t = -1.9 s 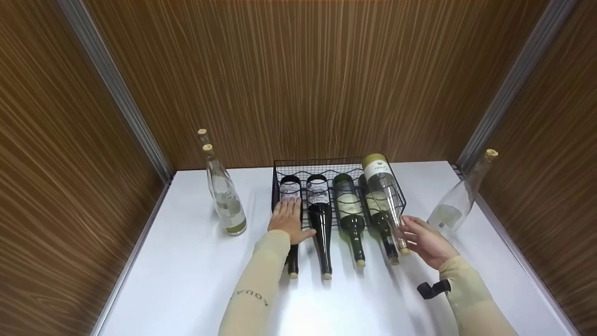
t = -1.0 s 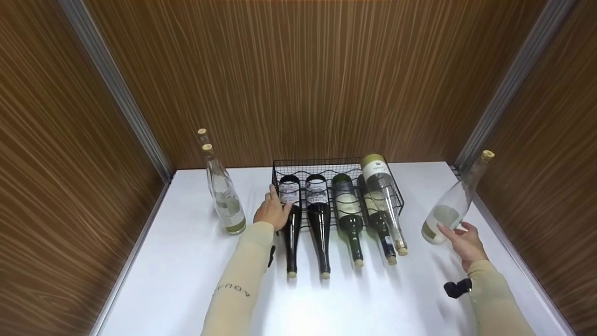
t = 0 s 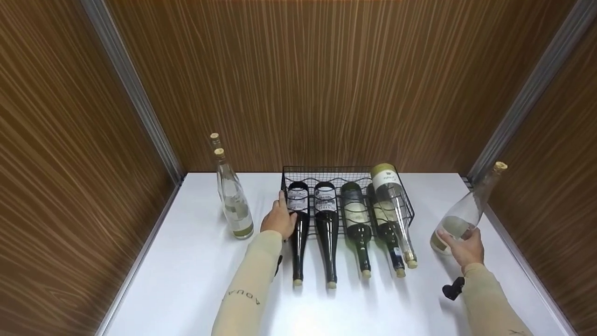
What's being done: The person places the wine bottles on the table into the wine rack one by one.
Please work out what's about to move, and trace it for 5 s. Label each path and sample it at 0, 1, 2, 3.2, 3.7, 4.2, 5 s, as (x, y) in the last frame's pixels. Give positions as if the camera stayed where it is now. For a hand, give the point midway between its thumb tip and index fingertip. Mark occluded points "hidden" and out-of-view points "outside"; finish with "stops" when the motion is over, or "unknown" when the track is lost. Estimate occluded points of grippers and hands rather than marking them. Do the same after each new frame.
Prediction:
clear wine bottle with white and gold label: (465, 213) (466, 222) (465, 222) (466, 222) (460, 201) (423, 202) (360, 262)
left hand: (294, 199) (294, 200) (293, 201) (288, 209) (286, 209) (306, 214) (343, 253)
right hand: (459, 226) (459, 231) (461, 233) (468, 230) (465, 212) (435, 215) (392, 262)

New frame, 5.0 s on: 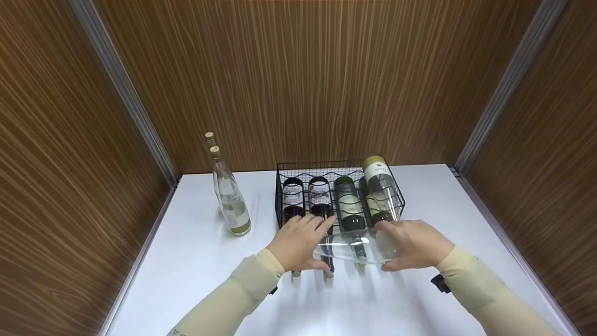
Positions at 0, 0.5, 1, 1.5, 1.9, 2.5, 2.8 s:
clear wine bottle with white and gold label: (354, 247) (347, 255) (346, 255) (345, 248) (345, 235) (334, 198) (328, 196)
left hand: (338, 240) (330, 252) (326, 257) (325, 253) (323, 242) (314, 226) (314, 225)
right hand: (385, 247) (378, 253) (377, 252) (374, 244) (370, 225) (412, 170) (412, 175)

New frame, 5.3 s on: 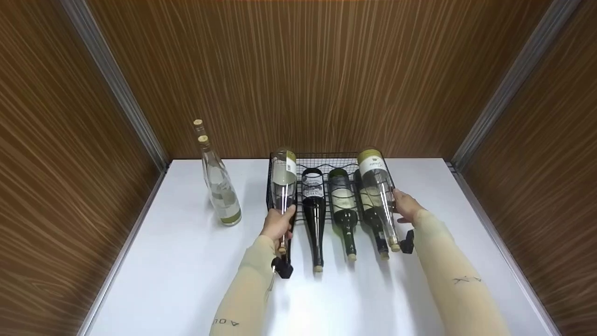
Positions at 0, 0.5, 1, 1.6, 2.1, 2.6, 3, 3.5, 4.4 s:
left hand: (296, 208) (296, 208) (295, 209) (290, 210) (289, 215) (288, 214) (289, 214) (287, 215) (290, 219)

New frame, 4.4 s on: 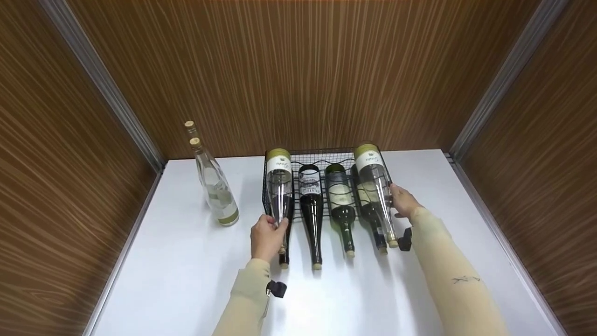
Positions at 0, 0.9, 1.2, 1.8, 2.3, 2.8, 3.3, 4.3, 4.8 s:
clear wine bottle with white and gold label: (215, 188) (215, 188) (215, 188) (215, 188) (215, 188) (217, 188) (219, 194) (227, 216) (230, 224)
left hand: (287, 218) (285, 217) (279, 218) (222, 201) (216, 181) (222, 174) (225, 182) (233, 202) (238, 212)
right hand: (395, 184) (395, 184) (396, 185) (415, 191) (422, 201) (400, 191) stops

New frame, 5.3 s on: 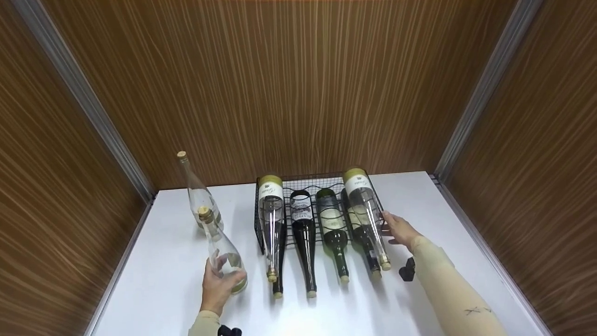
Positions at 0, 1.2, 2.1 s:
clear wine bottle with white and gold label: (223, 254) (228, 237) (263, 217)
left hand: (237, 258) (238, 250) (245, 232)
right hand: (388, 212) (394, 202) (378, 182)

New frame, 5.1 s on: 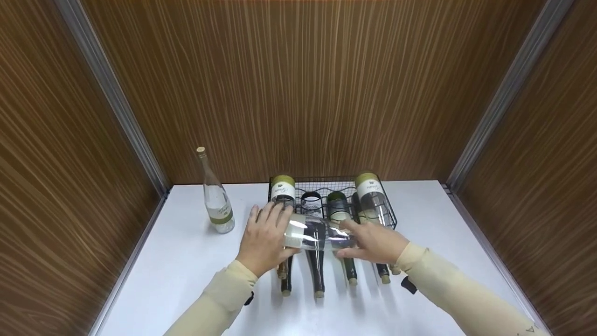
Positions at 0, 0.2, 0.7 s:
clear wine bottle with white and gold label: (317, 234) (319, 227) (327, 211)
left hand: (302, 226) (293, 217) (275, 199)
right hand: (344, 240) (349, 236) (353, 226)

